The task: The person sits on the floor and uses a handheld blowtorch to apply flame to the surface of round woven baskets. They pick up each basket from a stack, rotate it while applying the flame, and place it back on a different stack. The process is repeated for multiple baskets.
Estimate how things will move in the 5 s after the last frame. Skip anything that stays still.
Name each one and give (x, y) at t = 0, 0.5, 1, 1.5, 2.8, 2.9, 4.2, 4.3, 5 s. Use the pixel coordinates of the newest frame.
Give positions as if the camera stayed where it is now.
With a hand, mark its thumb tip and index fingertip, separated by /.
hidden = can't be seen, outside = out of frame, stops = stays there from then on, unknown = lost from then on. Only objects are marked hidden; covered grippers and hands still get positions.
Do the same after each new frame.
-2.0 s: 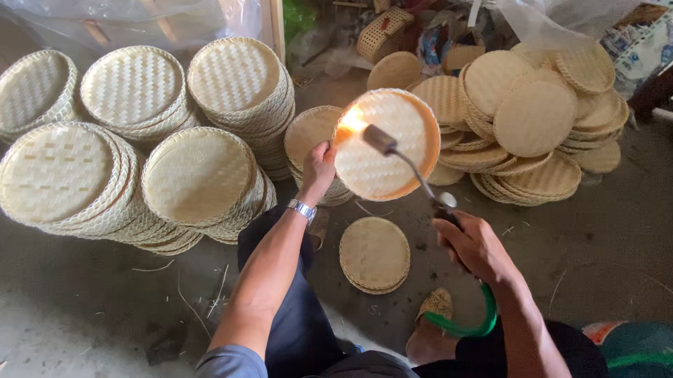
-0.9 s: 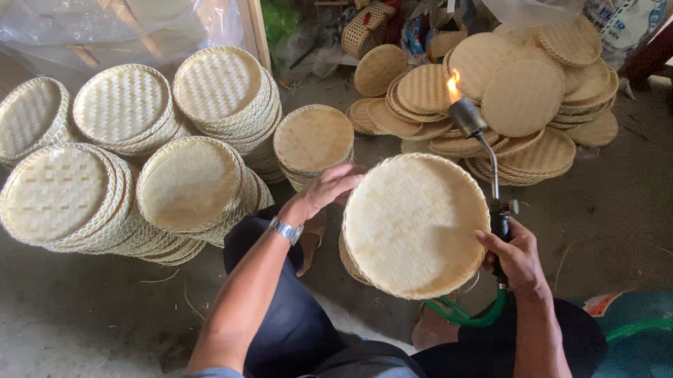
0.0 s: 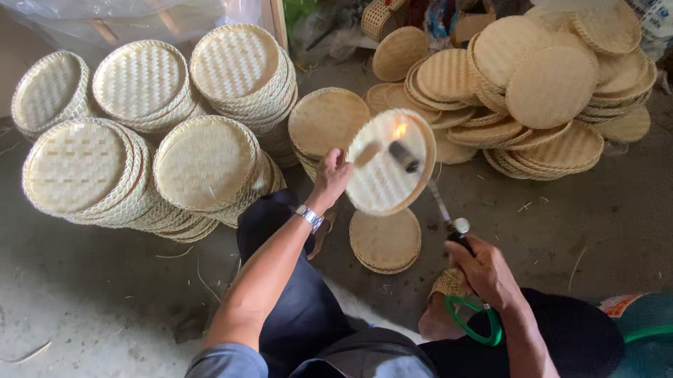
blowtorch with green hose: (442, 208) (439, 214) (444, 209) (460, 197) (460, 180) (448, 169) (458, 221) (453, 220) (469, 216)
round woven bamboo basket: (390, 162) (352, 115) (355, 120) (362, 132) (369, 147) (372, 151) (356, 127) (361, 127) (373, 143)
left hand: (348, 163)/(345, 162) (316, 146)/(312, 147) (316, 148)/(312, 147) (318, 153)/(316, 152) (325, 156)/(326, 152) (328, 158)/(329, 156) (340, 157)/(340, 135) (343, 153)/(345, 134) (347, 143)/(346, 133)
right hand: (451, 244)/(454, 263) (448, 249)/(451, 266) (453, 239)/(458, 262) (469, 224)/(477, 248) (465, 207)/(469, 231) (458, 198)/(461, 221) (471, 256)/(471, 278) (469, 258)/(471, 279) (478, 252)/(474, 272)

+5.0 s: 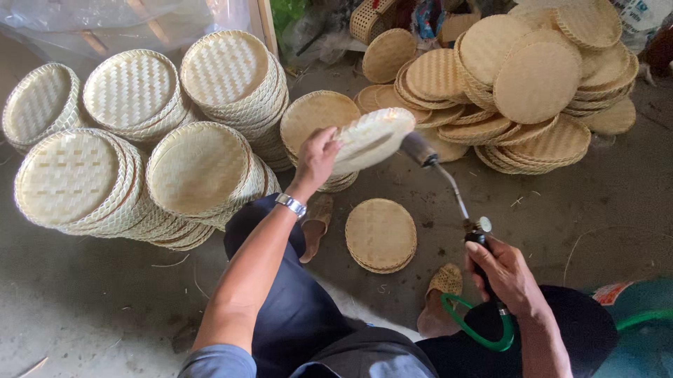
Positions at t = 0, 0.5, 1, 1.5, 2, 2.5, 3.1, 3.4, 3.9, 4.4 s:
blowtorch with green hose: (463, 208) (463, 202) (462, 190) (471, 198) (462, 204) (447, 184) (423, 203) (428, 208) (466, 195) (451, 203)
round woven bamboo basket: (366, 141) (365, 142) (353, 146) (351, 131) (345, 117) (365, 143) (337, 122) (330, 120) (349, 132) (352, 143)
left hand: (340, 142)/(338, 133) (313, 137)/(320, 132) (317, 139)/(321, 134) (294, 134)/(302, 127) (291, 127)/(301, 122) (326, 151)/(330, 142) (314, 134)/(314, 127) (294, 133)/(296, 123) (294, 133)/(301, 126) (323, 135)/(330, 129)
right hand: (472, 243)/(469, 263) (473, 241)/(468, 252) (476, 224)/(471, 243) (483, 232)/(480, 251) (476, 241)/(465, 246) (458, 215)/(460, 238) (442, 235)/(449, 259) (449, 241)/(451, 264) (478, 223)/(476, 247) (465, 232)/(473, 258)

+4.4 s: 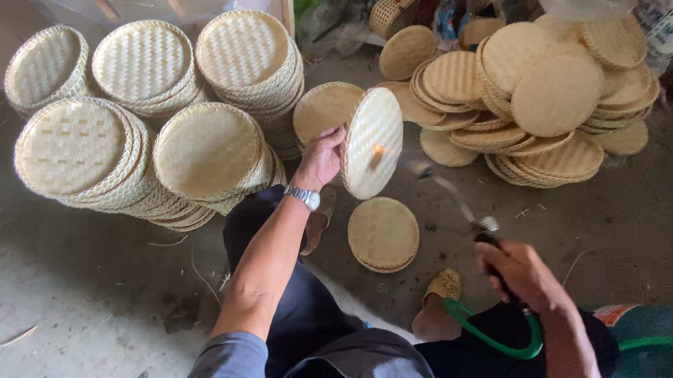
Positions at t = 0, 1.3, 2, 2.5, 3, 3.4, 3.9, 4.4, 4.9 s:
blowtorch with green hose: (468, 214) (486, 183) (506, 182) (499, 188) (493, 187) (495, 190) (492, 188) (498, 187) (469, 197)
round woven bamboo basket: (372, 143) (335, 116) (328, 117) stops
round woven bamboo basket: (383, 233) (383, 233) (383, 233) (383, 233) (403, 239) (403, 238) (408, 236) (416, 211) (393, 88)
left hand: (342, 131)/(349, 125) (346, 154)/(353, 144) (373, 244)/(353, 249) (383, 236)/(368, 241) (370, 244)/(365, 242) (371, 234)/(368, 233) (384, 229)/(377, 225) (389, 206)/(387, 211) (347, 107)/(351, 109)
right hand: (480, 245)/(485, 272) (495, 210)/(494, 231) (510, 210)/(509, 230) (503, 213)/(504, 235) (499, 215)/(499, 234) (499, 218)/(502, 236) (497, 217)/(500, 234) (499, 215)/(496, 234) (477, 230)/(475, 253)

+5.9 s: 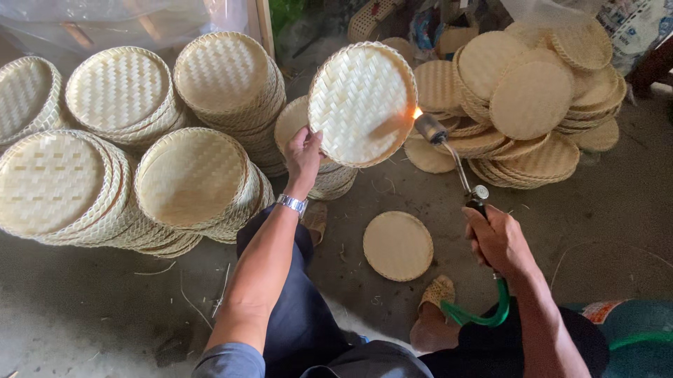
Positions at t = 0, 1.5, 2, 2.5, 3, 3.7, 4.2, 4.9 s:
blowtorch with green hose: (465, 184) (468, 173) (466, 168) (456, 172) (429, 174) (430, 187) (496, 177) (533, 174)
round woven bamboo basket: (363, 104) (367, 129) (366, 143) (364, 151) (360, 158) (371, 153) (396, 140) (437, 203)
left hand: (320, 133)/(322, 122) (323, 139)/(323, 135) (324, 142)/(320, 140) (329, 144)/(324, 141) (334, 146)/(330, 140) (337, 148)/(332, 147) (349, 174)/(354, 167) (356, 186)/(345, 167)
right hand: (469, 210)/(472, 236) (478, 199)/(479, 227) (479, 192)/(479, 219) (465, 194)/(469, 221) (446, 200)/(451, 225) (437, 219)/(437, 240) (471, 210)/(470, 220) (503, 216)/(511, 214)

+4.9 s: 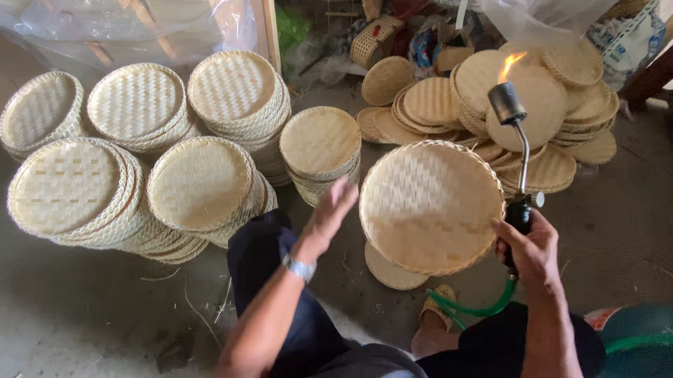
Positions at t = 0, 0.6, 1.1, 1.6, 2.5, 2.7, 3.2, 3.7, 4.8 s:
blowtorch with green hose: (523, 181) (510, 186) (452, 205) (443, 195) (449, 194) (467, 201) (437, 186) (474, 191) (437, 227)
round woven bamboo basket: (431, 207) (409, 221) (386, 173) (370, 174) (370, 167) (365, 163) (376, 165) (367, 149) (354, 123)
left hand: (355, 192)/(345, 176) (364, 188)/(359, 192) (343, 174)/(342, 177) (335, 171)/(333, 165) (323, 170)/(326, 165) (318, 168)/(322, 157) (329, 174)/(333, 162) (317, 165)/(320, 152) (320, 162)/(314, 150)
right hand: (495, 221)/(503, 220) (503, 215)/(498, 228) (455, 242)/(458, 257) (457, 234)/(461, 251) (463, 232)/(468, 250) (476, 236)/(482, 258) (450, 222)/(456, 240) (483, 226)/(486, 247) (448, 263)/(452, 282)

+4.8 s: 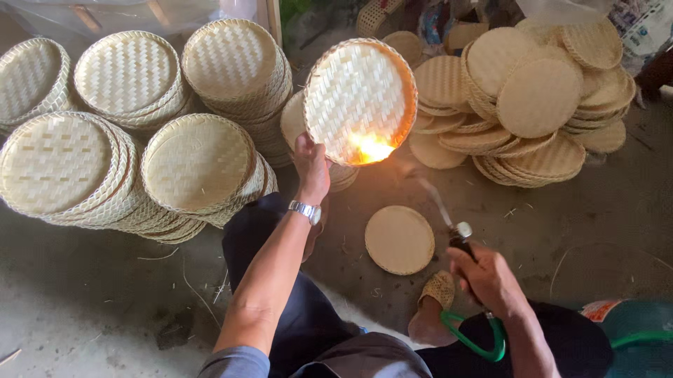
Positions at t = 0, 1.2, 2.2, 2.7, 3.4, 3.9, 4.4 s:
blowtorch with green hose: (445, 214) (522, 205) (461, 218) (479, 210) (450, 205) (443, 222) (465, 209)
round woven bamboo basket: (361, 102) (394, 164) (396, 163) (388, 158) (388, 146) (364, 105) (358, 96)
left hand: (323, 143)/(317, 129) (367, 173)/(370, 148) (377, 144)/(374, 152) (349, 144)/(355, 147) (344, 147)/(347, 143) (321, 128)/(328, 119) (301, 123)/(309, 112)
right hand: (455, 252)/(458, 271) (520, 245)/(512, 264) (471, 255)/(472, 277) (481, 246)/(477, 267) (465, 248)/(463, 269) (457, 262)/(461, 283) (475, 249)/(473, 270)

